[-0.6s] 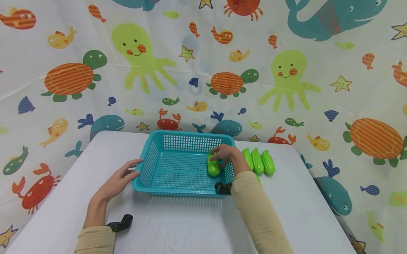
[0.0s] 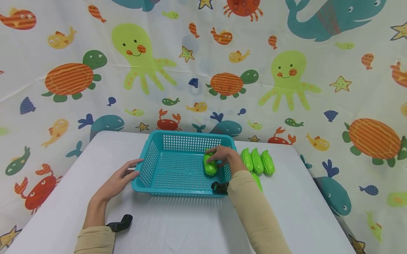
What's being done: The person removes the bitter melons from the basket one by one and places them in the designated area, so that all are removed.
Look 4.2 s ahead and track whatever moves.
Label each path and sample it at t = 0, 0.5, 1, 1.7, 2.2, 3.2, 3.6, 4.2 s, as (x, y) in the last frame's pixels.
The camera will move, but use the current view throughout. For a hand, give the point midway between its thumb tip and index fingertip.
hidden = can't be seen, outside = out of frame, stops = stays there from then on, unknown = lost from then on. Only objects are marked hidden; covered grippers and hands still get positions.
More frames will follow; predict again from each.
green bitter melon: (211, 164) (209, 163) (209, 163) (206, 163) (204, 163) (203, 162) (202, 158) (202, 146)
right hand: (202, 158) (202, 159) (202, 160) (198, 161) (196, 161) (194, 161) (194, 156) (196, 143)

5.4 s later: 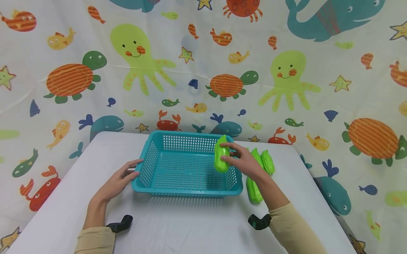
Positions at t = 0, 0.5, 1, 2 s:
green bitter melon: (221, 155) (241, 164) (261, 176) (269, 189)
right hand: (217, 152) (239, 161) (259, 173) (266, 184)

